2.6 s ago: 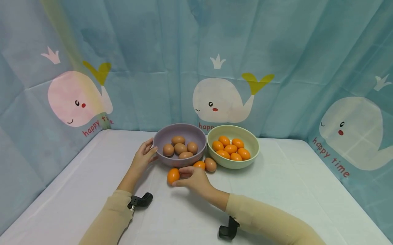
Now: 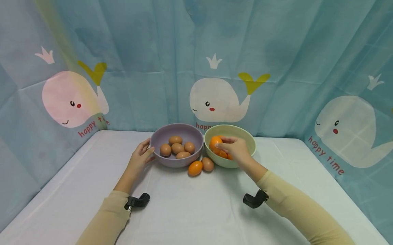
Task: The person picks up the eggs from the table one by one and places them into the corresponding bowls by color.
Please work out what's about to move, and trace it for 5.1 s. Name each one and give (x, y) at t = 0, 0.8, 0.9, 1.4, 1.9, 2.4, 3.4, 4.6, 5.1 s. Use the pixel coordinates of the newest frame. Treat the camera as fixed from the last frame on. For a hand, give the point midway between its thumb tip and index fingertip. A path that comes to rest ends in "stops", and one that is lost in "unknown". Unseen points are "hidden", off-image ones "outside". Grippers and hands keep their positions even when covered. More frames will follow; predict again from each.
orange egg: (195, 168) (195, 168) (195, 168) (195, 168) (195, 168) (195, 168) (191, 172) (199, 166) (212, 146)
right hand: (214, 141) (209, 143) (209, 143) (211, 146) (210, 146) (201, 163) (190, 171) (195, 164) (209, 145)

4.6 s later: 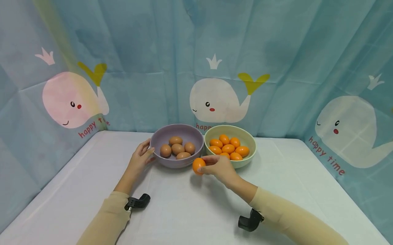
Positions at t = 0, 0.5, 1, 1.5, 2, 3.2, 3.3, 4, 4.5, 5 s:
orange egg: (199, 166) (212, 147) (215, 139) (212, 138) (212, 139) (212, 143) stops
brown egg: (208, 165) (208, 165) (208, 165) (208, 165) (208, 165) (208, 165) (208, 165) (208, 165) (200, 168) (199, 169)
right hand: (195, 164) (209, 145) (213, 137) (209, 135) (208, 137) (212, 159) (211, 161) (206, 171) (198, 169) (195, 169)

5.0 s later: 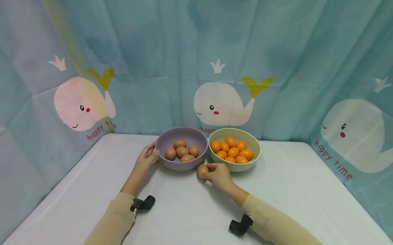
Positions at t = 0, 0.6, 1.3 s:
brown egg: (203, 171) (183, 152) (177, 154)
right hand: (199, 172) (181, 152) (172, 153)

